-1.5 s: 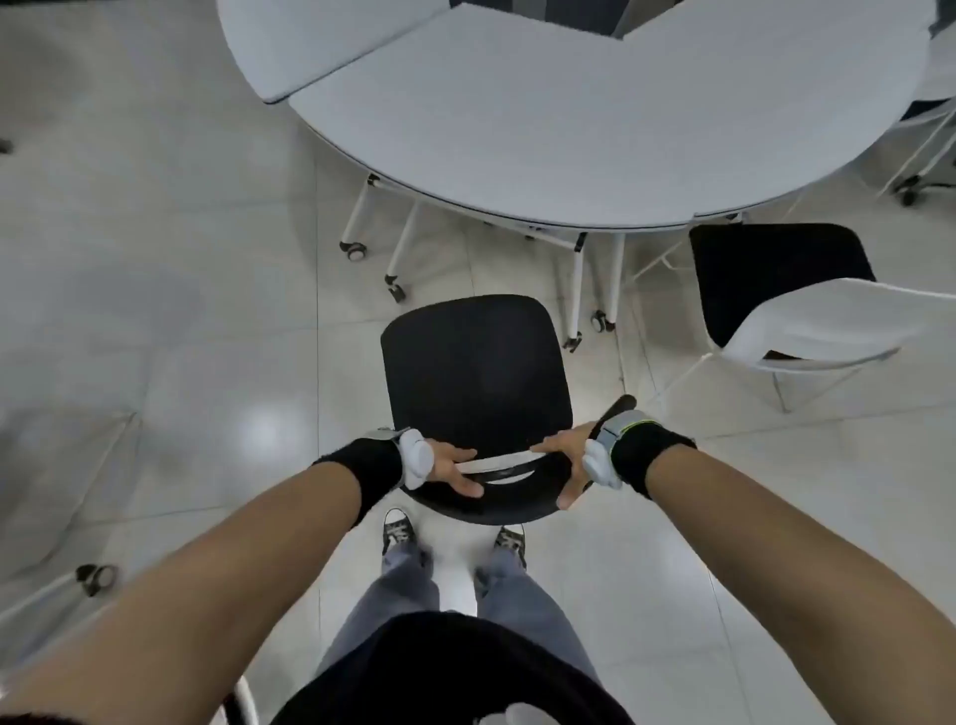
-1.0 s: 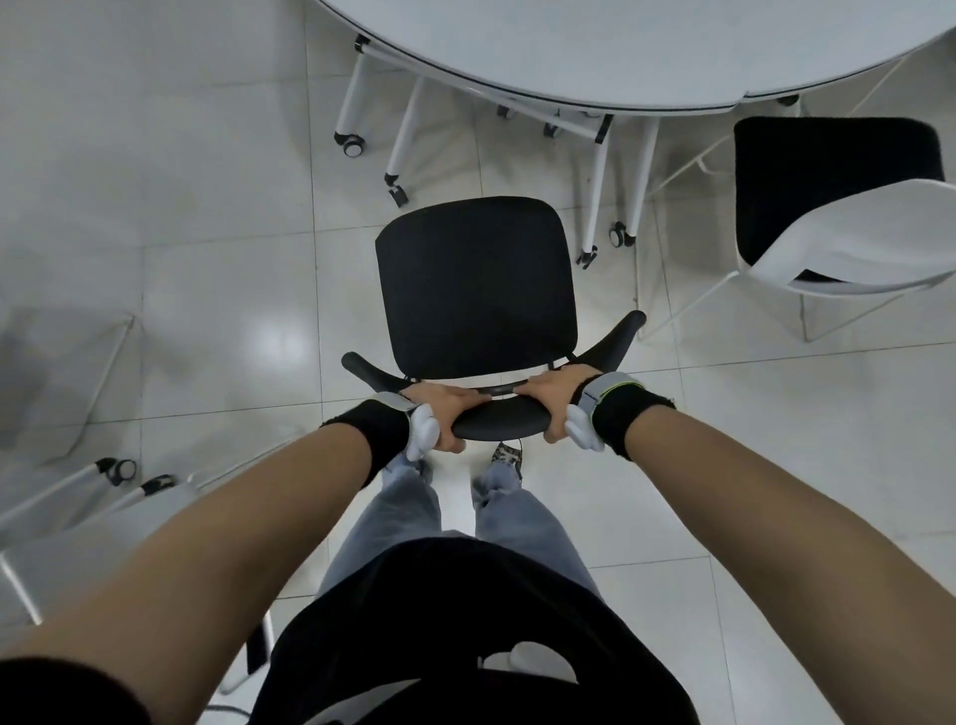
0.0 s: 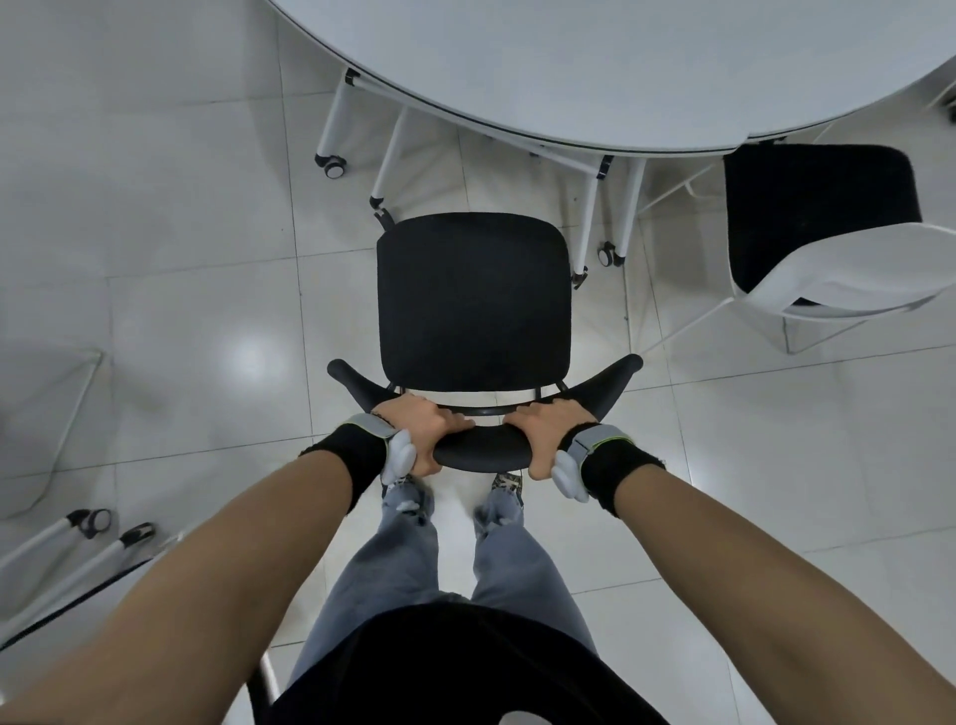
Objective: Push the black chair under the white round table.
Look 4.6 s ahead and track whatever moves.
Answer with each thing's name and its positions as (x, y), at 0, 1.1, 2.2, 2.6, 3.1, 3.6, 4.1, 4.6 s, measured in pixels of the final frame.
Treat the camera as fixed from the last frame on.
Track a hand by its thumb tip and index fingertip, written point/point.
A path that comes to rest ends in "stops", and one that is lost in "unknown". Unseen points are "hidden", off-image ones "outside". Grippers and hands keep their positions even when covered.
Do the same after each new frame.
black chair with armrests: (476, 341) (456, 286) (439, 238) (438, 228) (440, 220) (441, 212) (445, 212) (459, 213)
left hand: (440, 457)/(477, 425) (364, 335)/(412, 318) (340, 212)/(386, 208) (346, 182)/(390, 181) (350, 162)/(396, 164) (360, 139)/(404, 143) (370, 134)/(412, 139) (387, 135)/(424, 143)
right hand: (530, 474)/(505, 431) (450, 375)/(447, 346) (412, 258)/(415, 241) (408, 235)/(414, 220) (418, 215)/(423, 205) (427, 193)/(431, 181) (443, 186)/(441, 175) (469, 182)/(464, 172)

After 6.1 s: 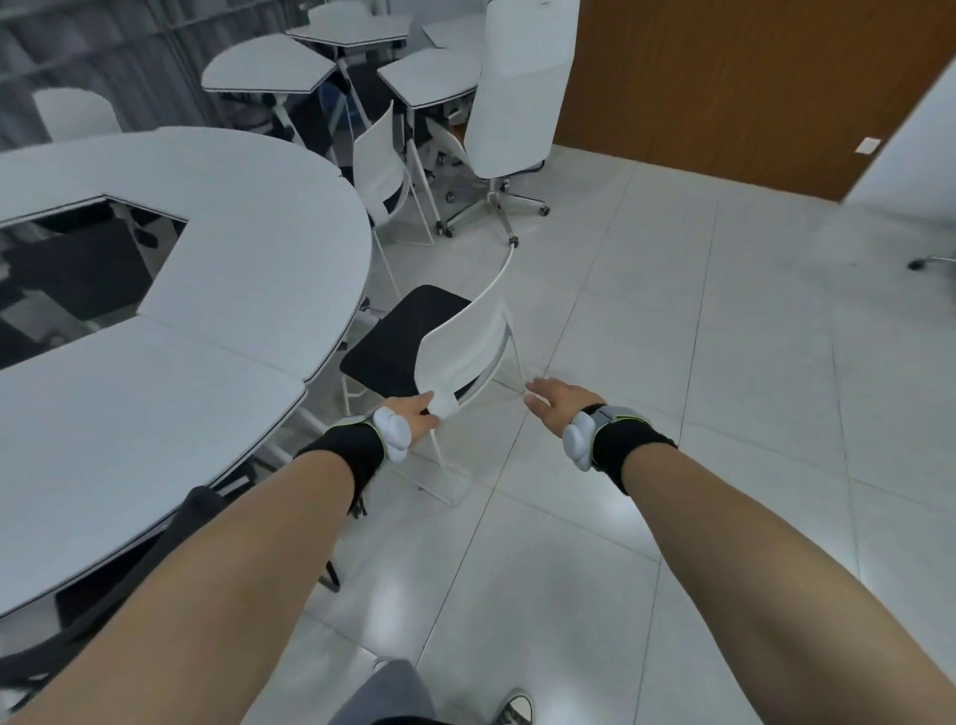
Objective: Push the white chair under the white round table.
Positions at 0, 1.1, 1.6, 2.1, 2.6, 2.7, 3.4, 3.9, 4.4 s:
white chair with black seat: (433, 347) (433, 347) (433, 347) (442, 340) (440, 347) (438, 347) (428, 346) (415, 341) (408, 330)
left hand: (436, 411)/(428, 389) (497, 290)/(477, 274) (496, 295)/(465, 284) (486, 300)/(465, 293) (478, 311)/(473, 315) (484, 309)/(476, 320) (470, 294)/(461, 312) (458, 284)/(450, 305) (451, 262)/(444, 283)
right hand: (526, 396)/(529, 381) (558, 259)/(546, 253) (534, 248)/(509, 241) (517, 262)/(489, 259) (509, 282)/(492, 289) (501, 286)/(494, 292) (485, 279)/(480, 291) (467, 272)/(465, 282) (456, 252)/(453, 264)

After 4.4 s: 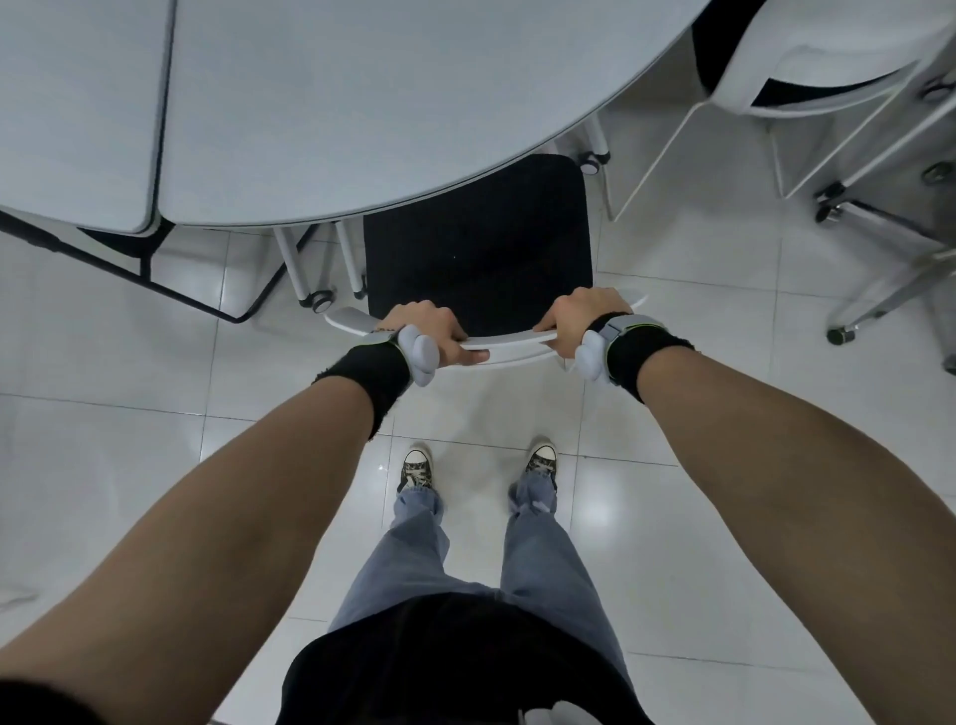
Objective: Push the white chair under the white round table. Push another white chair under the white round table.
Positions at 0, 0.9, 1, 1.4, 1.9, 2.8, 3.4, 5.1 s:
white chair with black seat: (481, 277) (497, 286) (497, 278) (496, 263) (491, 237) (496, 237) (493, 229) (685, 123)
white chair with black seat: (807, 60) (807, 60) (807, 60) (807, 60) (807, 60) (807, 60) (807, 60) outside
left hand: (486, 349)/(463, 343) (542, 360)/(512, 356) (548, 352)/(517, 350) (547, 309)/(518, 310) (532, 232)/(510, 244) (503, 237)/(501, 233) (488, 211)/(489, 214) outside
right hand: (549, 336)/(531, 335) (600, 332)/(583, 338) (604, 323)/(585, 330) (597, 277)/(584, 288) (585, 211)/(562, 214) (590, 197)/(570, 205) (581, 174)/(563, 186) outside

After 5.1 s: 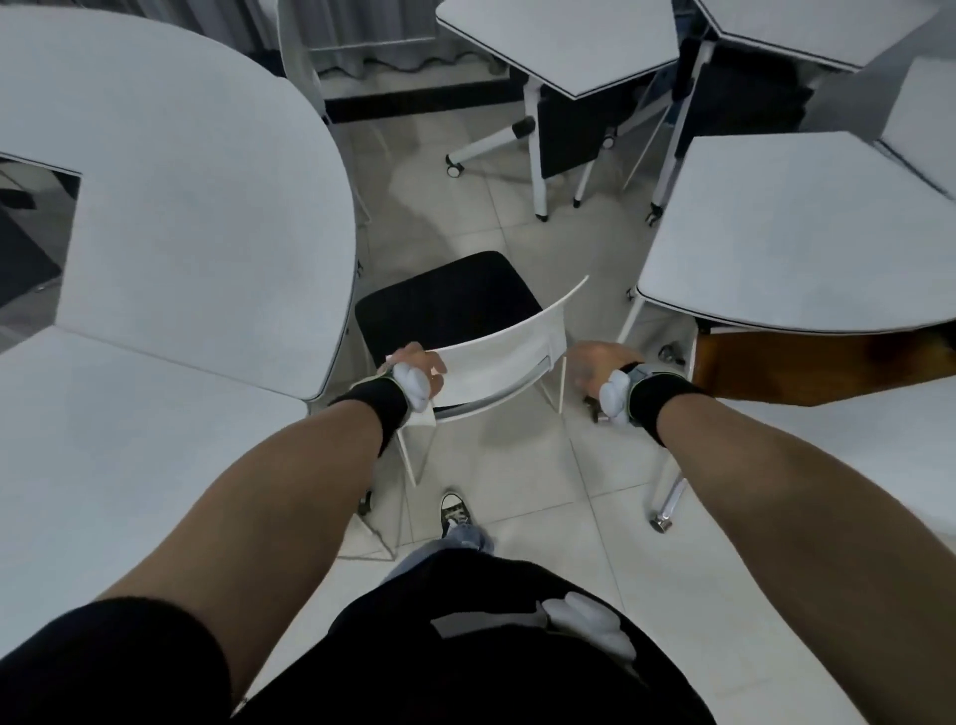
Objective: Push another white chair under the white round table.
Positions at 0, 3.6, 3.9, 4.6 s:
white chair with black seat: (466, 336) (426, 269) (421, 258) (430, 257)
left hand: (435, 379)/(439, 370) (423, 249)/(423, 234) (427, 232)/(427, 214) (472, 232)/(471, 227)
right hand: (586, 377)/(573, 352) (500, 167)/(483, 199) (487, 146)/(474, 181) (487, 136)/(481, 172)

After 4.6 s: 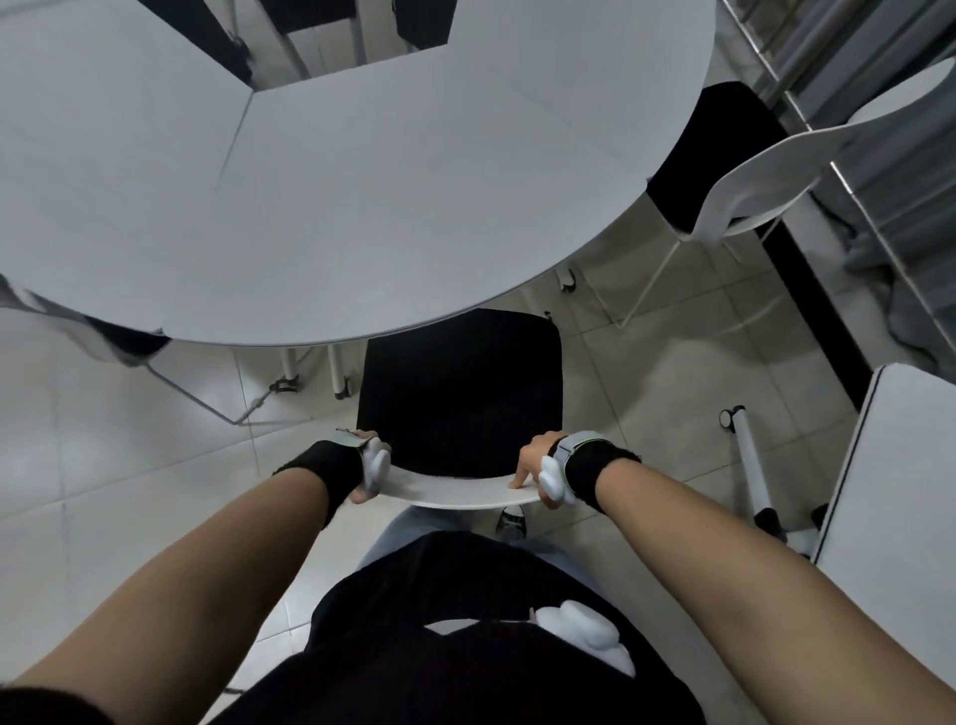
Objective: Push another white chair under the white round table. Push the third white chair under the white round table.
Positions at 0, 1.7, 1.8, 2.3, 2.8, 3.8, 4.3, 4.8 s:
white chair with black seat: (462, 419) (448, 385) (448, 384) (449, 378) (450, 373) (457, 355) (472, 352) (492, 348)
left hand: (356, 486)/(361, 483) (405, 440)/(407, 434) (399, 441)/(402, 430) (395, 432)/(398, 419) (393, 412)/(392, 399) (388, 381)/(388, 364) (403, 372)/(397, 363) (540, 342)/(530, 346)
right hand: (555, 490)/(515, 484) (536, 401)/(531, 396) (533, 398)/(531, 391) (523, 377)/(534, 372) (524, 364)/(530, 359) (528, 328)/(519, 328) (590, 306)/(561, 304) (772, 291)/(741, 289)

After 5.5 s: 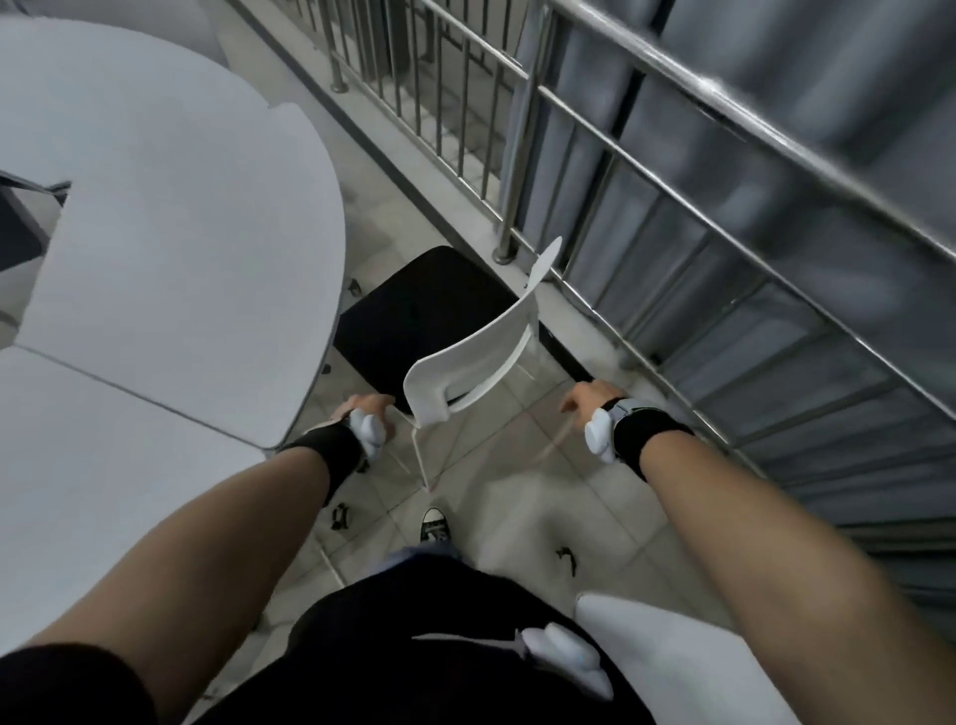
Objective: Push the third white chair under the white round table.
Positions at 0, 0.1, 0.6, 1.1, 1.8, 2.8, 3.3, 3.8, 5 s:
white chair with black seat: (448, 341) (448, 341) (444, 328) (449, 331) (441, 337) (435, 335) (426, 323) (423, 315) (412, 307)
left hand: (388, 426)/(393, 400) (406, 403)/(412, 381) (444, 359)/(437, 343) (472, 363)/(459, 363) (454, 358)/(439, 359) (462, 339)/(444, 347) (480, 310)/(463, 318) (466, 309)/(466, 307) (475, 296)/(466, 303)
right hand: (591, 426)/(566, 411) (595, 406)/(573, 387) (584, 289)/(539, 259) (590, 262)/(552, 276) (561, 269)/(540, 290) unknown

